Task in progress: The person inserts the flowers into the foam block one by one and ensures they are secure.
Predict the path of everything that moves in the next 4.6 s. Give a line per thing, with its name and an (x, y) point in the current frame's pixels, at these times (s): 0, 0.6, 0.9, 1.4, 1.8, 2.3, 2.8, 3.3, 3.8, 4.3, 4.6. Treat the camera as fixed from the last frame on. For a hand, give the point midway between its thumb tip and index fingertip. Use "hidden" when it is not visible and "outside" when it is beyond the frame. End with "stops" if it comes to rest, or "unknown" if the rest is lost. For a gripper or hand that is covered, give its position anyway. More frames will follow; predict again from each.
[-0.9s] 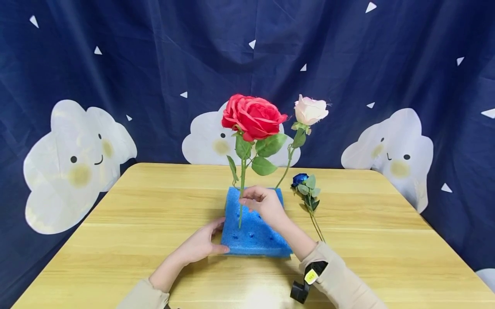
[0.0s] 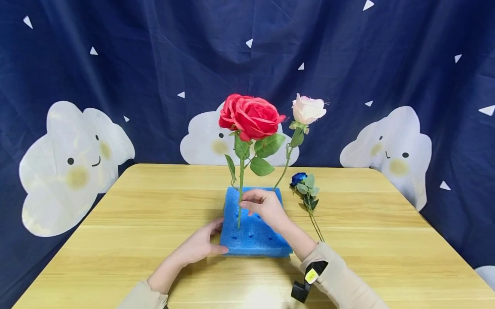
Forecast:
blue artificial rose: (308, 198) (308, 198) (308, 198) (308, 198) (308, 198) (308, 198) (308, 198) (309, 200) (314, 199) (314, 196) (326, 186)
right hand: (239, 203) (252, 198) (271, 196) (305, 195) (321, 204) (322, 214) (315, 215) (312, 219) (317, 217) (319, 214) (325, 208)

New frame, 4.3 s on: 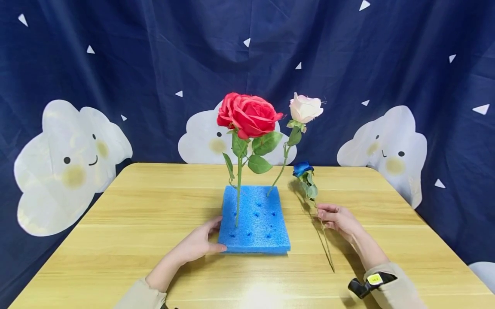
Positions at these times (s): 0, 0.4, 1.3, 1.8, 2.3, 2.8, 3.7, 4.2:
blue artificial rose: (311, 193) (323, 183) (344, 172) (348, 167) (348, 159) (337, 151) (303, 158) (294, 164)
right hand: (316, 212) (322, 206) (334, 196) (336, 193) (333, 190) (320, 182) (291, 188) (285, 192)

